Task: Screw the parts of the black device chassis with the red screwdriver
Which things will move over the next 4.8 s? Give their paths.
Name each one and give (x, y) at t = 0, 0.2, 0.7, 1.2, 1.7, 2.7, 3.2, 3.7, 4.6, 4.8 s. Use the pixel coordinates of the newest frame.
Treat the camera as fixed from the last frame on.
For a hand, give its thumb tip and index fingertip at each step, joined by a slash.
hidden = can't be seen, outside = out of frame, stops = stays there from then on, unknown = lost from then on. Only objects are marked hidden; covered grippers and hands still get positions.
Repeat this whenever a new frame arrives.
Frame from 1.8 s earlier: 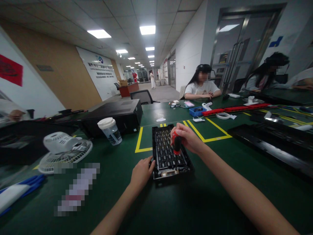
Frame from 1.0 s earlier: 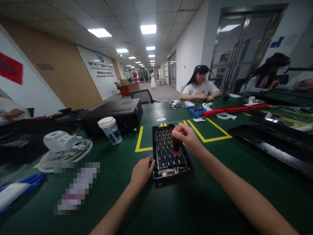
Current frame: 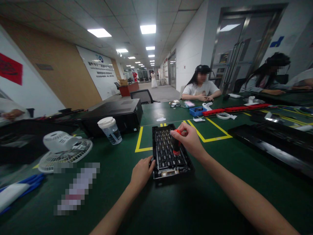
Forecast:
right hand: (171, 132)/(181, 135) (171, 133)/(181, 135) (171, 133)/(181, 136) (171, 134)/(180, 136) (167, 138)/(166, 140) (175, 128)/(173, 137) (178, 127)/(176, 138) stops

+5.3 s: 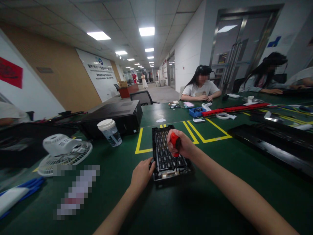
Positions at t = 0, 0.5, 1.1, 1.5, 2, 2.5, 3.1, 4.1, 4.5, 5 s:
red and black screwdriver: (176, 147) (176, 146) (175, 147) (175, 147) (175, 147) (176, 146) (175, 148) (177, 146) (179, 144) (184, 140)
left hand: (154, 162)/(154, 158) (154, 162)/(154, 158) (155, 162)/(154, 158) (155, 162)/(154, 158) (154, 162)/(154, 158) (155, 162)/(154, 158) (155, 162)/(154, 158) (155, 162)/(154, 158) (155, 162)/(154, 158) (163, 162)/(164, 158)
right hand: (174, 131)/(170, 140) (173, 129)/(170, 138) (173, 130)/(170, 138) (172, 132)/(170, 138) (172, 131)/(171, 138) (174, 130)/(173, 136) (171, 132)/(174, 138) (175, 130)/(178, 135) (178, 126)/(178, 133) (191, 118)/(185, 128)

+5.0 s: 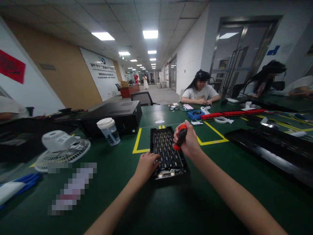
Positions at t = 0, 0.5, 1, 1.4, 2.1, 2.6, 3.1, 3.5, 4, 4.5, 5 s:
red and black screwdriver: (180, 140) (186, 136) (188, 135) (187, 136) (191, 139) (191, 139) (191, 143) (190, 145) (188, 142) (168, 138) (154, 145)
left hand: (159, 162)/(160, 159) (161, 163)/(163, 159) (161, 161)/(161, 161) (162, 160)/(166, 155) (167, 172)/(166, 170) (165, 169)/(165, 169) (166, 168)/(164, 172) (167, 170)/(165, 174) (156, 160)/(156, 162) (150, 163)/(149, 156) (150, 163)/(150, 156)
right hand: (187, 120)/(181, 129) (199, 115)/(190, 125) (203, 113)/(192, 123) (200, 114)/(190, 125) (205, 117)/(197, 127) (206, 117)/(197, 128) (208, 122)/(197, 135) (206, 124)/(196, 137) (201, 121)/(193, 134) (172, 120)/(167, 130) (153, 128)/(150, 137)

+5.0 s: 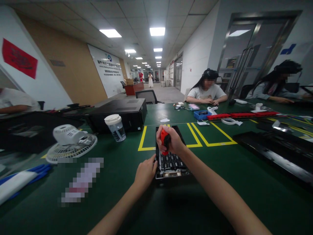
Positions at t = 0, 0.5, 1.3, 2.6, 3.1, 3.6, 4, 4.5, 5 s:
right hand: (164, 127)/(160, 136) (162, 129)/(159, 139) (160, 131)/(158, 141) (169, 132)/(161, 138) (166, 135)/(160, 139) (165, 136)/(163, 139) (164, 137)/(166, 140) (162, 139)/(165, 140) (159, 140)/(164, 139)

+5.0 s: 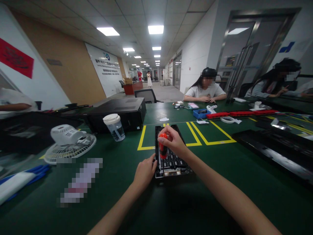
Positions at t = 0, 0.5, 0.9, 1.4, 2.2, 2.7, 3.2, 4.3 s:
right hand: (158, 139)/(163, 138) (157, 138)/(163, 135) (153, 140)/(160, 137) (154, 138)/(161, 136) (158, 139)/(154, 136) (164, 130)/(159, 139) (165, 131)/(158, 138) (162, 134)/(159, 138)

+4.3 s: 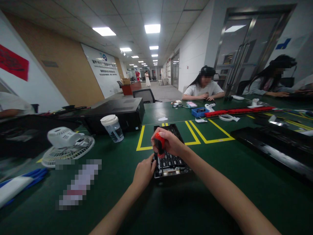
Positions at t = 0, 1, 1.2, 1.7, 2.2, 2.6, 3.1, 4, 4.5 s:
right hand: (159, 134)/(156, 138) (159, 135)/(161, 137) (159, 135)/(161, 137) (157, 136)/(161, 138) (154, 140)/(161, 139) (153, 140)/(161, 139) (153, 139)/(162, 138) (155, 135)/(155, 138) (158, 136)/(152, 137)

